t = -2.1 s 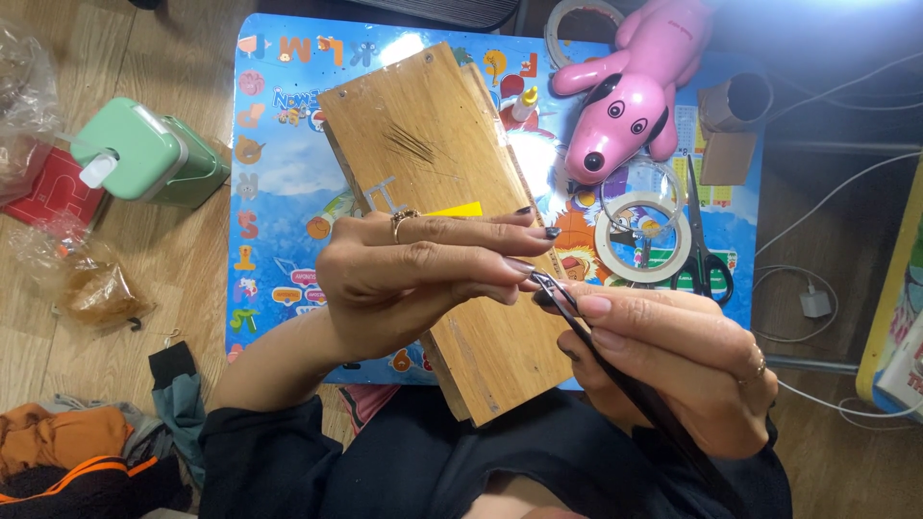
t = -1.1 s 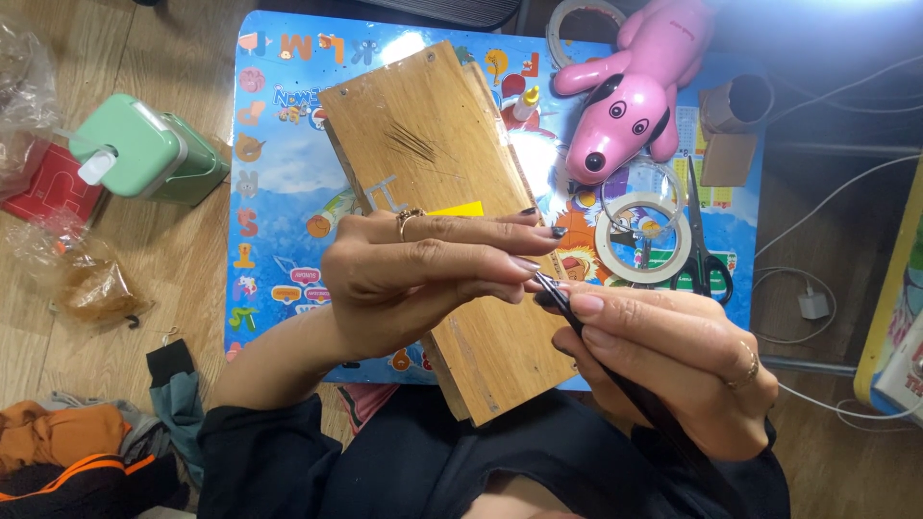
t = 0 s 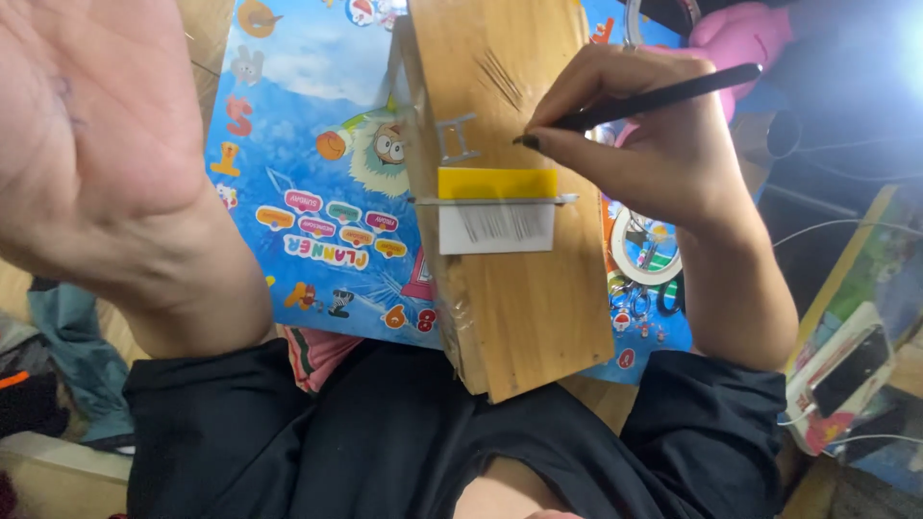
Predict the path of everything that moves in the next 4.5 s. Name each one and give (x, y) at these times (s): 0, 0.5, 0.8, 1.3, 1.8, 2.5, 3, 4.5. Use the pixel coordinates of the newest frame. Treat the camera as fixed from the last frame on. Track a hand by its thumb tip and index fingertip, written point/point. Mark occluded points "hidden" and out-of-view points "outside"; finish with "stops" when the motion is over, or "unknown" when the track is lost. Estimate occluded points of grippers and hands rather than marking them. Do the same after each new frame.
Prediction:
black tweezers: (642, 104) (650, 159) (679, 242) (672, 264) (666, 277) (664, 279) (664, 280) (654, 174)
right hand: (525, 130)/(543, 128) (550, 171)/(576, 174) (608, 231)/(619, 237) (601, 250)/(611, 242) (589, 264)/(606, 251) (589, 266)/(599, 254) (587, 268)/(600, 254) (572, 157)/(595, 149)

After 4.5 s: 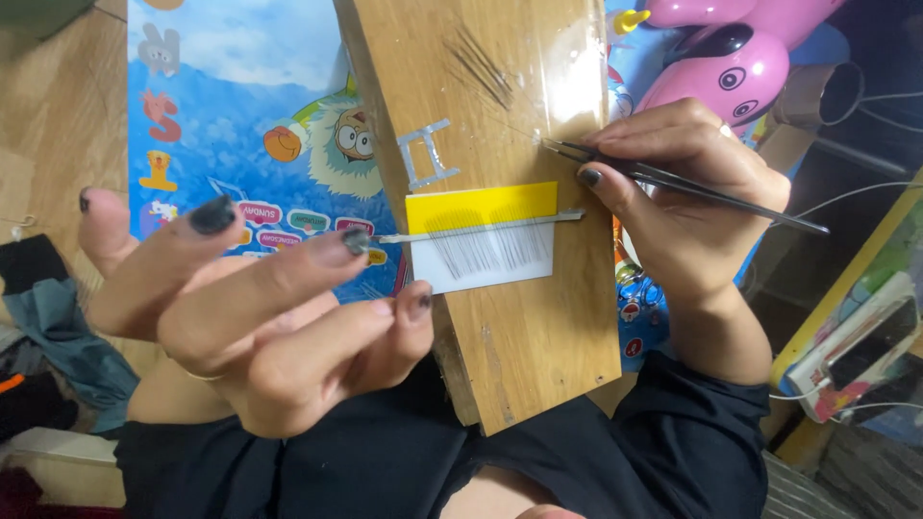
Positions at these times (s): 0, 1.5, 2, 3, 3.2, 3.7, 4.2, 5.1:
black tweezers: (685, 185) (660, 190) (692, 276) (706, 270) (705, 271) (715, 272) (698, 172) (671, 202)
left hand: (410, 299)/(366, 309) (471, 322)/(437, 290) (536, 276)/(496, 241) (525, 242)/(533, 232) (521, 234)/(531, 233) (532, 268)/(525, 227) (516, 293)/(470, 288) (367, 288)/(317, 309)
right hand: (582, 159)/(610, 150) (555, 205)/(573, 188) (598, 264)/(607, 256) (601, 272)/(606, 256) (602, 273)/(607, 257) (627, 278)/(640, 259) (603, 135)/(627, 129) (539, 192)/(560, 193)

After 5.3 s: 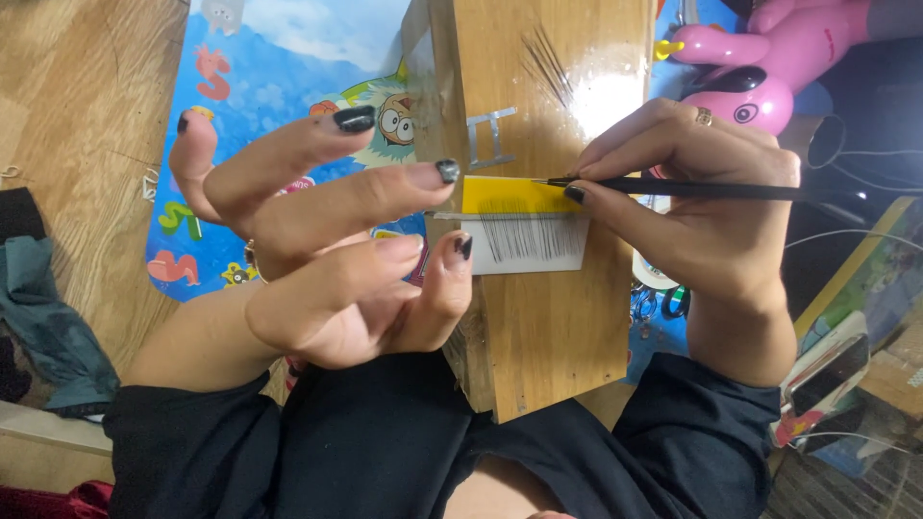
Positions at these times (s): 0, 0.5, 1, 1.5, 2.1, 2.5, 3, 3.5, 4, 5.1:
black tweezers: (699, 190) (716, 197) (715, 271) (718, 267) (716, 267) (716, 268) (721, 272) (751, 173) (744, 145) (766, 196)
left hand: (432, 247)/(405, 263) (470, 251)/(493, 254) (570, 262)/(536, 230) (559, 255)/(550, 218) (589, 251)/(564, 217) (585, 251)/(566, 207) (574, 254)/(552, 217) (588, 275)/(603, 244) (516, 266)/(509, 283) (454, 217)/(444, 224)
right hand: (569, 173)/(589, 178) (580, 183)/(603, 178) (635, 253)/(655, 255) (627, 262)/(646, 248) (625, 260)/(638, 248) (624, 261)/(638, 248) (629, 270)/(643, 250) (669, 126)/(685, 122) (661, 100)/(676, 95) (617, 163)/(650, 162)

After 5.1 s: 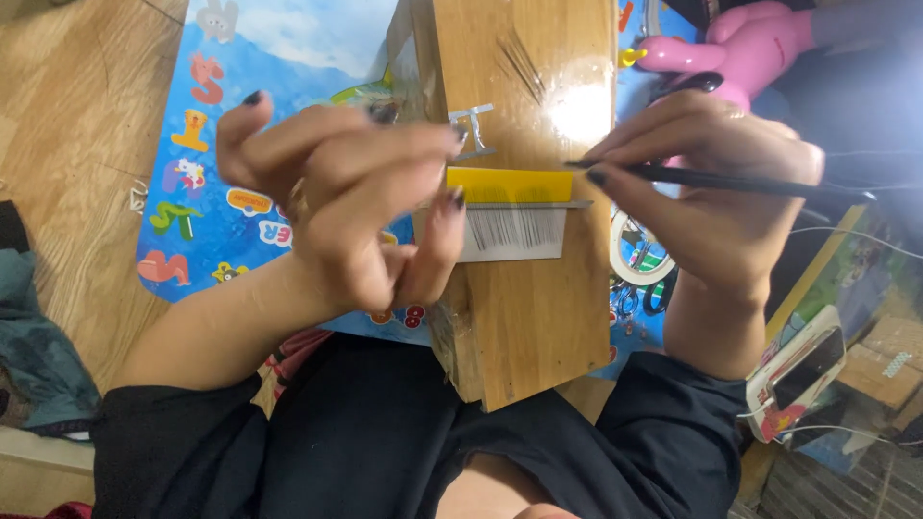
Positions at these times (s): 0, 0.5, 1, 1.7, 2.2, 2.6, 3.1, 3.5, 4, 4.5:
black tweezers: (721, 180) (623, 149) (671, 140) (711, 209) (714, 199) (712, 198) (712, 199) (710, 208) (714, 169) (686, 42)
left hand: (427, 202)/(417, 206) (184, 263)/(197, 282) (467, 407)/(434, 348) (565, 229)/(543, 192) (577, 221)/(541, 200) (562, 209)/(554, 202) (558, 205)/(558, 192) (564, 206)/(557, 198) (582, 259)/(556, 230) (523, 218)/(500, 224)
right hand: (584, 156)/(614, 152) (526, 181)/(536, 179) (567, 178)/(572, 181) (619, 230)/(629, 221) (622, 218)/(638, 213) (624, 216)/(636, 212) (624, 218)/(637, 212) (624, 228)/(641, 219) (630, 140)/(664, 134) (666, 64)/(650, 42)

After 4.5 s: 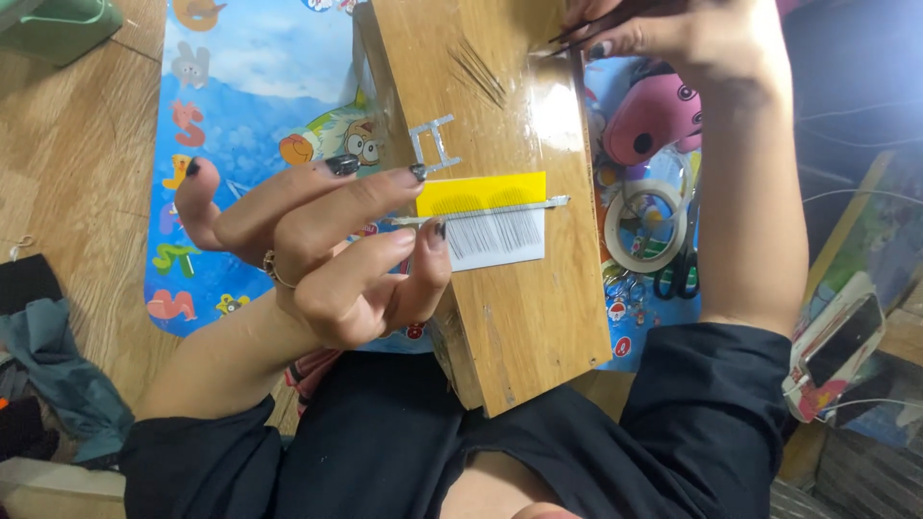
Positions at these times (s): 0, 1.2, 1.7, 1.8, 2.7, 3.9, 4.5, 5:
black tweezers: (613, 20) (621, 168) (612, 172) (613, 159) (625, 153) (678, 199) stops
left hand: (417, 234)/(390, 244) (377, 257)/(398, 271) (326, 262)/(319, 263) (319, 257)/(317, 261) (388, 246)/(361, 230) (522, 233)/(474, 206) (529, 216)/(502, 205) (519, 191)/(525, 187)
right hand: (595, 47)/(578, 26) (549, 116)/(561, 124) (494, 166)/(515, 172) (492, 164)/(514, 171) (494, 170)/(517, 179) (587, 220)/(603, 211) stops

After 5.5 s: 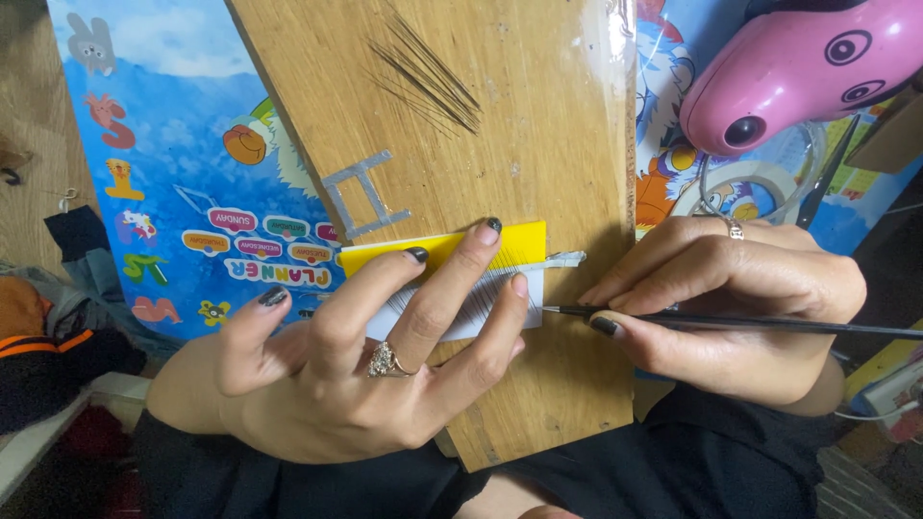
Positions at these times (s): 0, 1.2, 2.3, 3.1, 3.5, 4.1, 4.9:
black tweezers: (741, 321) (772, 329) (721, 193) (661, 264) (661, 268) (672, 279) (630, 296)
left hand: (503, 299)/(501, 291) (506, 295)/(497, 296) (321, 486)/(301, 492) (146, 485)/outside (161, 466)/(109, 511) (212, 425)/(150, 472) (366, 326)/(404, 250)
right hand: (594, 328)/(628, 313) (663, 327)/(684, 286) (581, 122)/(606, 123) (510, 227)/(521, 218) (504, 222)/(516, 225) (499, 235)/(523, 226) (491, 253)/(508, 242)

